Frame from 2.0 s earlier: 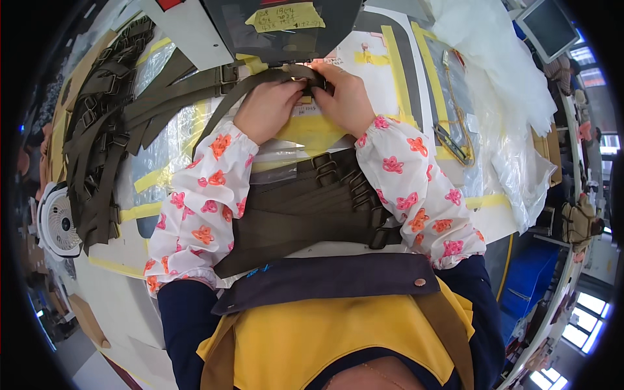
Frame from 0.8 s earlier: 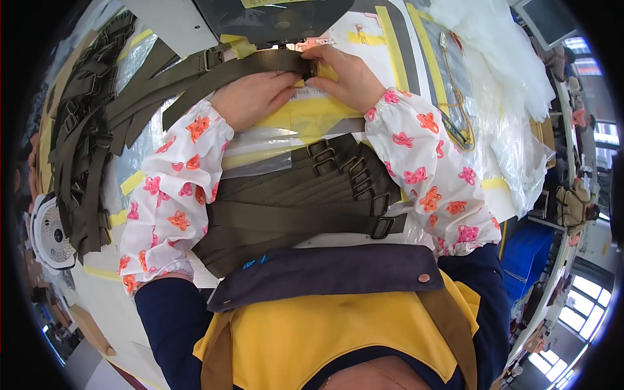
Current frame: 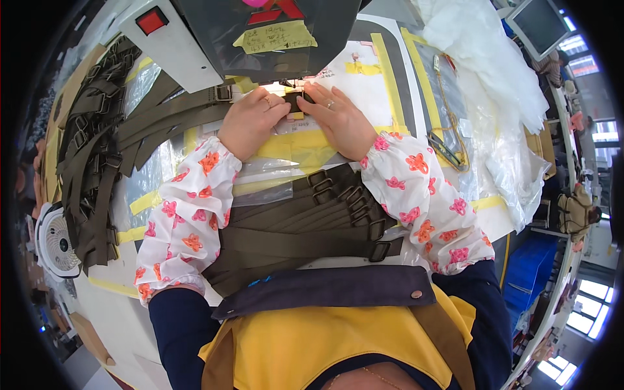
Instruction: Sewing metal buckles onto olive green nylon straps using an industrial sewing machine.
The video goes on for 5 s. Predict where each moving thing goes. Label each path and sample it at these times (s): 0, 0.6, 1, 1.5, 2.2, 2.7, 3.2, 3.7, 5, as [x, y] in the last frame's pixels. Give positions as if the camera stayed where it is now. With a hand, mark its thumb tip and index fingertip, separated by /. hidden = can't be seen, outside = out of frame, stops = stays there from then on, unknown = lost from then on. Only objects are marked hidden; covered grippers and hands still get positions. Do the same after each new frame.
olive strap with metal buckle: [220, 111] [219, 114] [215, 116] [212, 113] [208, 102] [217, 102] [211, 111] [213, 102] [242, 111]
left hand: [279, 117]/[288, 105] [284, 122]/[292, 108] [281, 116]/[287, 107] [273, 117]/[282, 106] [273, 102]/[283, 94] [281, 114]/[290, 100] [272, 118]/[287, 108] [273, 111]/[287, 101] [172, 119]/[156, 94]
right hand: [319, 116]/[303, 100] [321, 114]/[314, 109] [318, 116]/[312, 108] [324, 119]/[311, 108] [325, 104]/[312, 95] [322, 111]/[312, 102] [320, 115]/[310, 106] [323, 108]/[312, 100] [439, 156]/[442, 142]

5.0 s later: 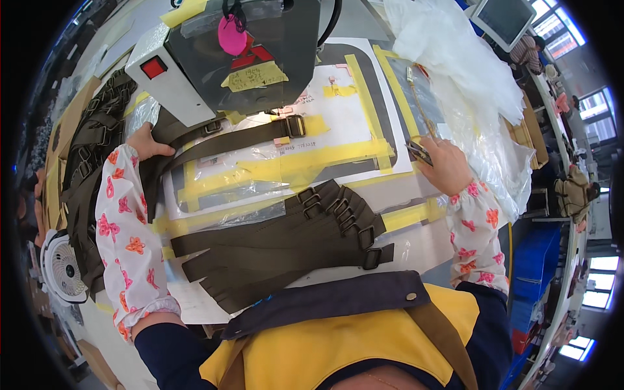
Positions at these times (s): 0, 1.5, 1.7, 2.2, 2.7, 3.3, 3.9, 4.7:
olive strap with metal buckle: [234, 140] [234, 140] [234, 140] [234, 140] [245, 137] [164, 142] [157, 149] [157, 149]
bunch of olive buckled straps: [164, 136] [93, 188] [72, 207] [96, 226] stops
metal thread snips: [421, 153] [310, 126] [415, 128] [444, 144] stops
olive strap with metal buckle: [297, 253] [297, 253] [297, 253] [297, 253] [297, 253] [297, 253] [291, 255] [216, 176]
left hand: [170, 151]/[153, 127] [88, 209]/[81, 182] [61, 227]/[53, 209] [59, 197]/[53, 180] [236, 145]/[235, 124] [143, 153]/[151, 134] [276, 269]/[276, 248] [269, 159]/[269, 154]
right hand: [419, 162]/[420, 147] [316, 132]/[316, 116] [405, 129]/[406, 116] [365, 147]/[361, 134] [302, 121]/[297, 113] [253, 167]/[249, 160] [375, 269]/[369, 246] [284, 178]/[269, 151]

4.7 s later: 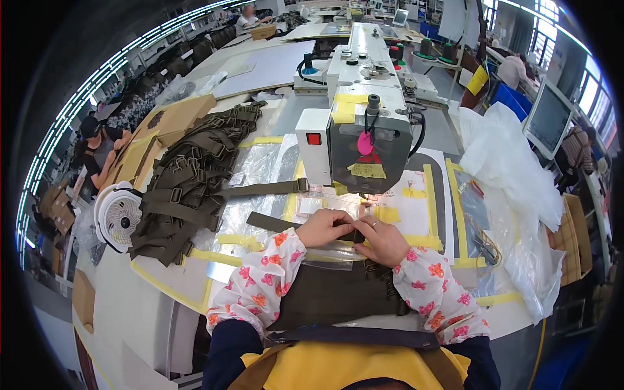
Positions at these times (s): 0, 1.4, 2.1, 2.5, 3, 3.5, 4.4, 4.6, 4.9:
olive strap with metal buckle: [300, 229] [316, 204] [325, 201] [327, 196] [321, 199] [307, 209] [305, 213] [309, 210] [311, 208]
left hand: [352, 229]/[352, 227] [362, 218]/[367, 213] [361, 225]/[365, 216] [357, 223]/[360, 217] [354, 227]/[358, 219] [348, 218]/[357, 210] stops
right hand: [357, 248]/[354, 223] [374, 216]/[374, 197] [376, 217]/[377, 198] [381, 215]/[378, 199] [374, 220]/[369, 207] [375, 221]/[370, 210] [380, 225]/[375, 217] stops

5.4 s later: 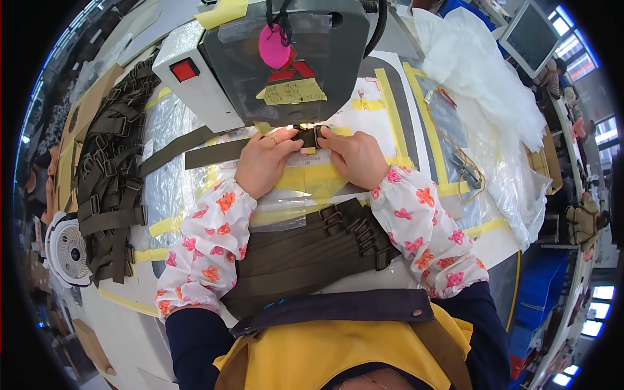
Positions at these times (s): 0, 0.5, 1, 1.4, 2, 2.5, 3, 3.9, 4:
olive strap with metal buckle: [242, 149] [241, 137] [244, 135] [240, 146] [240, 145] [236, 135] [238, 137] [196, 136] [200, 135]
left hand: [288, 150]/[297, 142] [289, 137]/[299, 131] [297, 146]/[306, 136] [291, 152]/[299, 143] [290, 150]/[300, 140] [296, 138]/[296, 130] [296, 140]/[296, 129] [182, 136]/[191, 116] [190, 145]/[198, 125]
right hand: [336, 151]/[324, 140] [335, 139]/[324, 131] [333, 139]/[321, 129] [330, 152]/[318, 140] [331, 148]/[320, 139] [336, 140]/[323, 132] [334, 139]/[329, 132] [327, 206]/[324, 193] [335, 213]/[332, 199]

